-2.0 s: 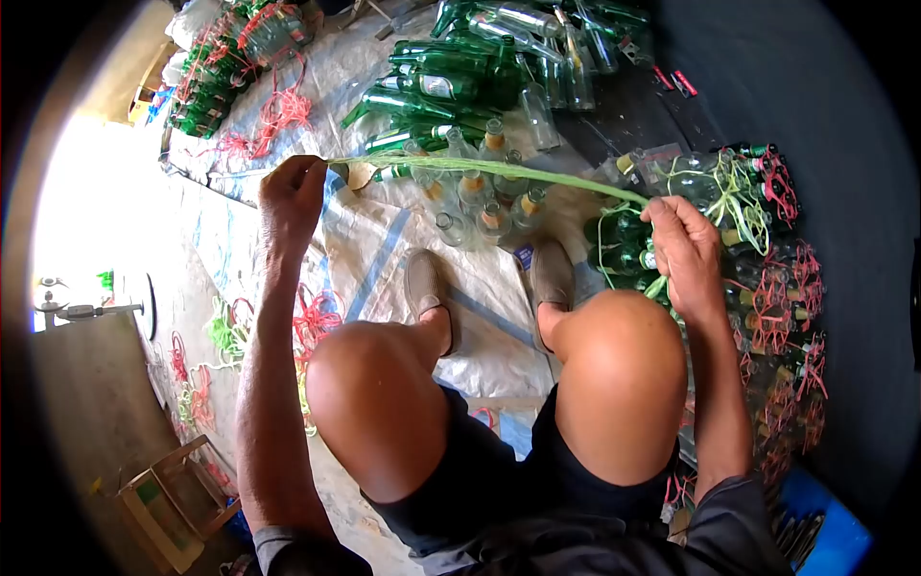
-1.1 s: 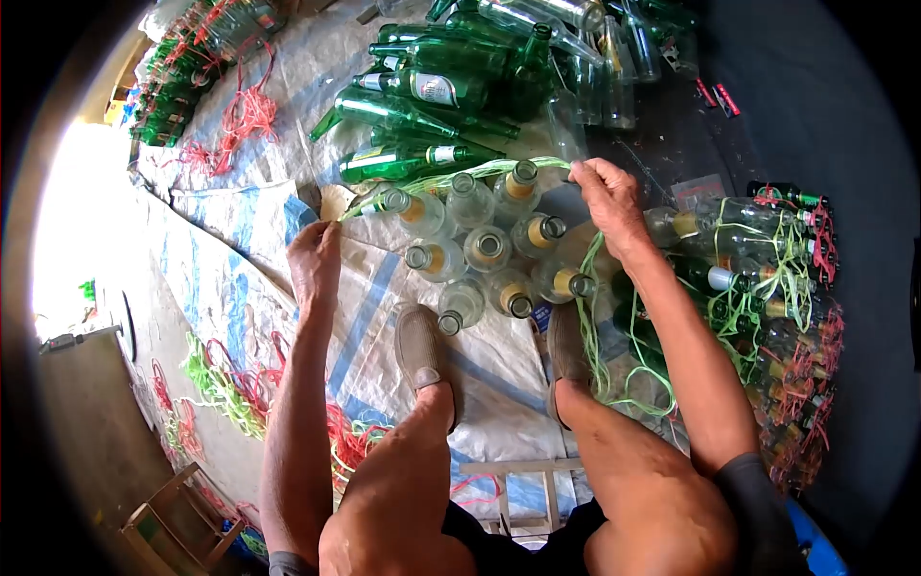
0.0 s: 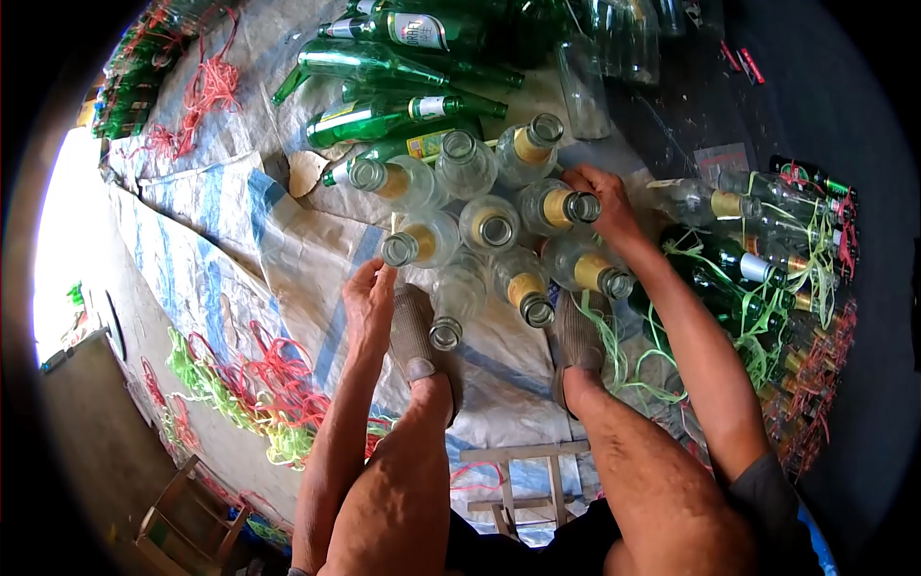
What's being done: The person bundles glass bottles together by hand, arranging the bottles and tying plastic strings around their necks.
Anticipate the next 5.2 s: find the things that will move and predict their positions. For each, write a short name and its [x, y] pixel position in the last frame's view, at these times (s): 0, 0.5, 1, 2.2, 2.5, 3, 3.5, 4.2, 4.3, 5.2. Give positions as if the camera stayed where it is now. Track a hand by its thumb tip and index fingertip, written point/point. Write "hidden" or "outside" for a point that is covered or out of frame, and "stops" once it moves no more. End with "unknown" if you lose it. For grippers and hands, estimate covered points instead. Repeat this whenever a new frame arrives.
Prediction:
light green plastic string: [492, 144] [601, 318] [611, 338] [472, 336] [494, 328] [505, 313] [507, 311] [547, 315] [547, 317] [573, 287]
left hand: [391, 264]/[395, 266] [404, 269]/[411, 273] [410, 283]/[417, 285] [475, 341]/[475, 349] [501, 335]/[504, 345] [515, 310]/[528, 331] [523, 304]/[528, 315] [528, 292]/[531, 295] [528, 291]/[532, 294] [530, 294]/[542, 312]
right hand: [570, 176]/[567, 183] [592, 225]/[585, 238] [597, 258]/[591, 261] [579, 281]/[578, 271] [558, 282]/[566, 265] [546, 286]/[562, 258] [543, 280]/[558, 257] [544, 280]/[558, 252] [545, 279]/[559, 249] [555, 296]/[548, 298]

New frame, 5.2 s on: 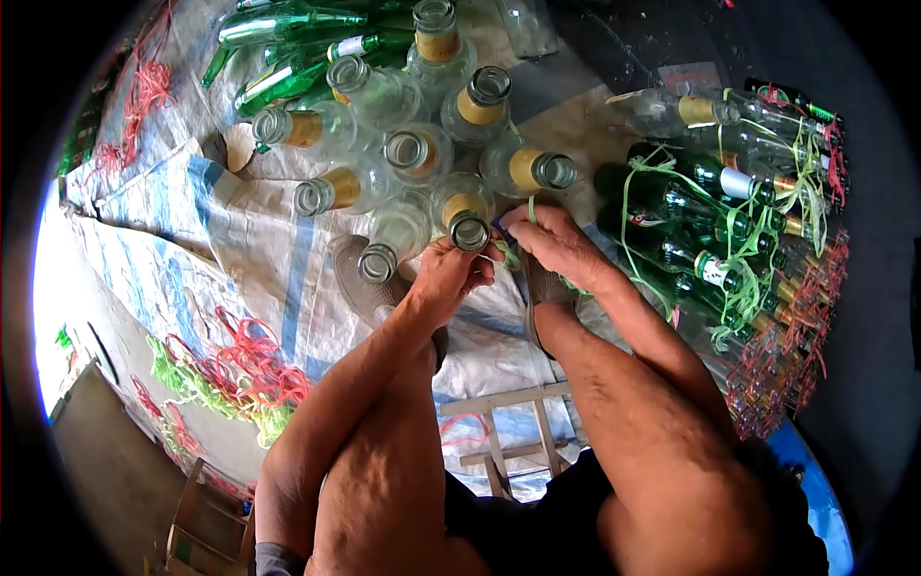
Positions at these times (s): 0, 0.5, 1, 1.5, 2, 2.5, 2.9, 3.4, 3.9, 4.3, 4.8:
light green plastic string: [530, 213] [533, 218] [540, 216] [554, 211] [532, 229] [521, 214] [521, 212] [517, 214] [525, 205] [528, 192] [528, 187]
left hand: [481, 226]/[498, 244] [480, 238]/[494, 242] [454, 242]/[467, 247] [478, 241]/[495, 248] [498, 227]/[517, 235] [507, 221]/[523, 229] [506, 225]/[508, 244] [502, 243]/[510, 254] [519, 230]/[522, 243] [520, 209]/[514, 220] [524, 201]/[521, 203]
right hand: [509, 225]/[502, 228] [509, 249]/[517, 263] [520, 242]/[522, 245] [550, 238]/[556, 240] [510, 279]/[517, 301] [540, 271]/[549, 271] [530, 237]/[529, 238] [523, 236]/[522, 243] [532, 220]/[534, 233] [551, 201]/[547, 212] [556, 193]/[552, 200]

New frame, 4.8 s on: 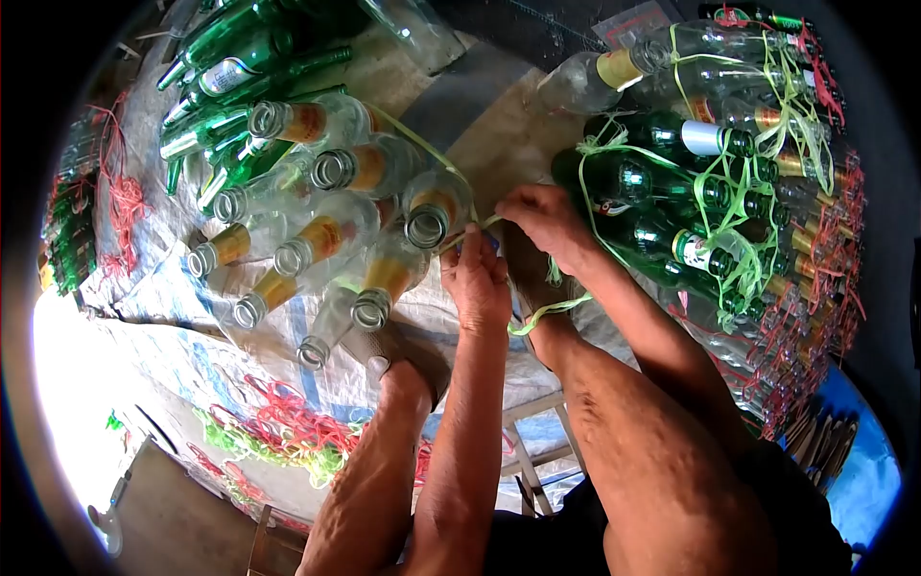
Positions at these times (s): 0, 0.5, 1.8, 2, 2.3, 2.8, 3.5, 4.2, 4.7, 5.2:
light green plastic string: [472, 210] [429, 148] [434, 156] [424, 150] [419, 145] [539, 316] [340, 141] [307, 159] [300, 215] [329, 229]
left hand: [471, 226]/[469, 229] [476, 216]/[480, 216] [482, 222]/[480, 214] [480, 219]/[479, 212] [478, 218]/[476, 216] [480, 228]/[481, 239] [496, 234]/[506, 227] [485, 231]/[491, 238] [499, 246]/[507, 226] [507, 239]/[512, 220]
right hand: [502, 208]/[503, 215] [463, 169]/[468, 181] [494, 178]/[489, 177] [480, 181]/[476, 180] [480, 176]/[473, 174] [353, 92]/[350, 88] [343, 103]/[354, 106] [275, 123]/[289, 129] [199, 186]/[249, 188] [216, 192]/[273, 195]

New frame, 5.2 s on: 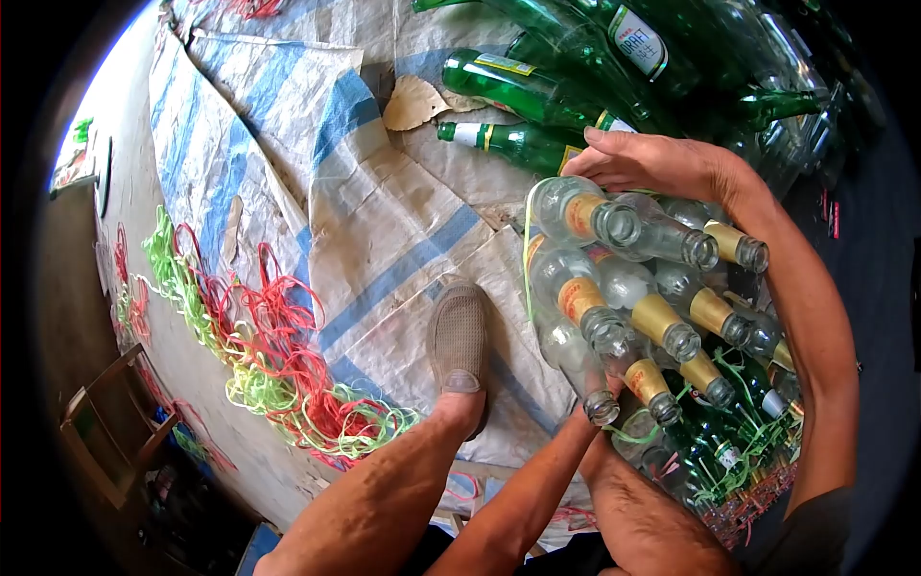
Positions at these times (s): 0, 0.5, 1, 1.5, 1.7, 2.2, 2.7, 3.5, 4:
light green plastic string: [528, 230] [527, 231] [528, 231] [534, 226] [527, 221] [526, 222] [636, 447] [621, 440] [628, 439]
left hand: [611, 352]/[619, 340] [603, 345]/[622, 337] [597, 350]/[616, 340] [610, 356]/[618, 361] [606, 349]/[613, 356] [630, 344]/[628, 350] [637, 341]/[631, 350] [634, 342]/[636, 349] [637, 343]/[639, 356]
right hand: [586, 131]/[569, 177] [584, 138]/[567, 167] [557, 144]/[550, 181] [670, 138]/[624, 161] [762, 157]/[703, 147] [758, 337]/[751, 322] [673, 355]/[667, 346] [653, 349]/[651, 352] [660, 354]/[657, 357]

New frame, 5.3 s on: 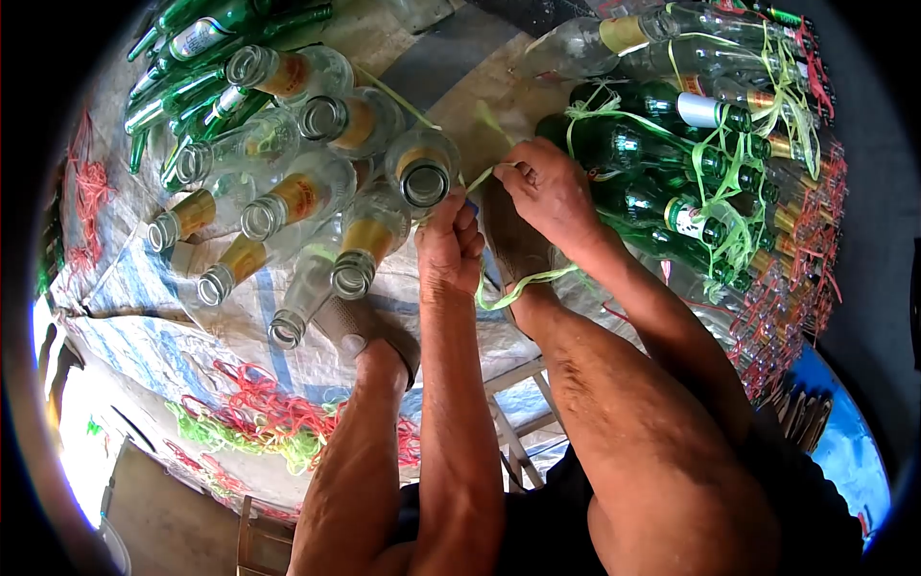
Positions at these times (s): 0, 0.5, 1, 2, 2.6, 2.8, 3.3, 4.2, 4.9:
light green plastic string: [475, 183] [475, 172] [419, 117] [411, 110] [401, 101] [407, 110] [405, 104] [425, 123] [421, 120]
left hand: [460, 191]/[453, 202] [462, 190]/[454, 198] [445, 188]/[446, 187] [441, 189]/[429, 200] [438, 191]/[429, 209] [444, 193]/[426, 202] [432, 187]/[426, 199] [451, 183]/[456, 192] [439, 186]/[448, 188]
right hand: [503, 167]/[511, 163] [497, 135]/[486, 129] [467, 105]/[458, 94] [427, 98]/[413, 100] [425, 99]/[410, 101] [423, 100]/[410, 102] [429, 94]/[415, 98] [484, 125]/[474, 118] [443, 89]/[429, 87]

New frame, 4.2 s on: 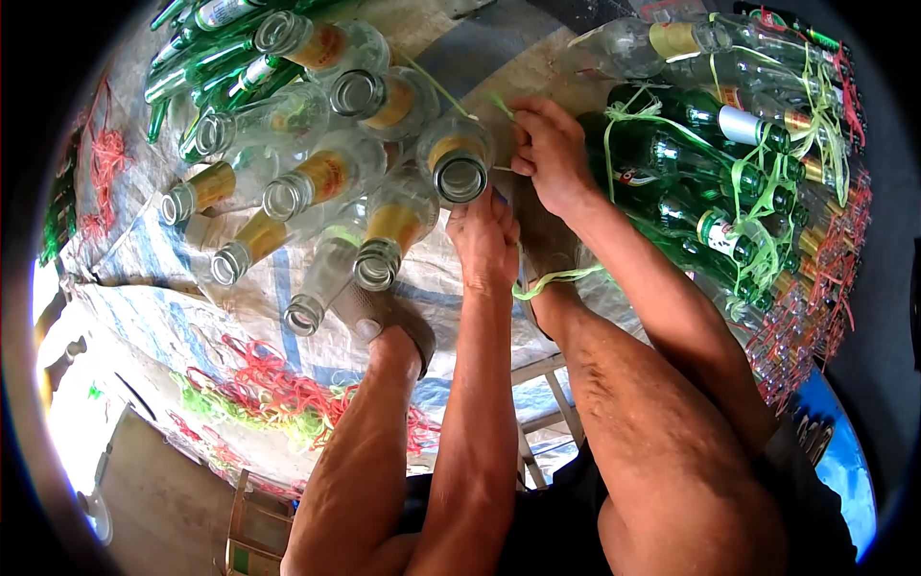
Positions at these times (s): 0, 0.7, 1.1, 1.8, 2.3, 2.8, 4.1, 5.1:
light green plastic string: [460, 109] [457, 106] [460, 110] [529, 190] [506, 189] [481, 190] [478, 190] [470, 188]
left hand: [483, 173]/[488, 183] [471, 175]/[479, 178] [483, 171]/[491, 176] [486, 171]/[499, 172] [491, 177]/[504, 185] [496, 181]/[509, 191] [468, 185]/[477, 192] [481, 198]/[476, 189]
right hand: [522, 117]/[512, 108] [482, 76]/[468, 73] [535, 115]/[526, 107] [553, 193]/[554, 171] [504, 173]/[509, 167] [491, 178]/[485, 175] [483, 182]/[482, 185] [482, 183]/[482, 180]

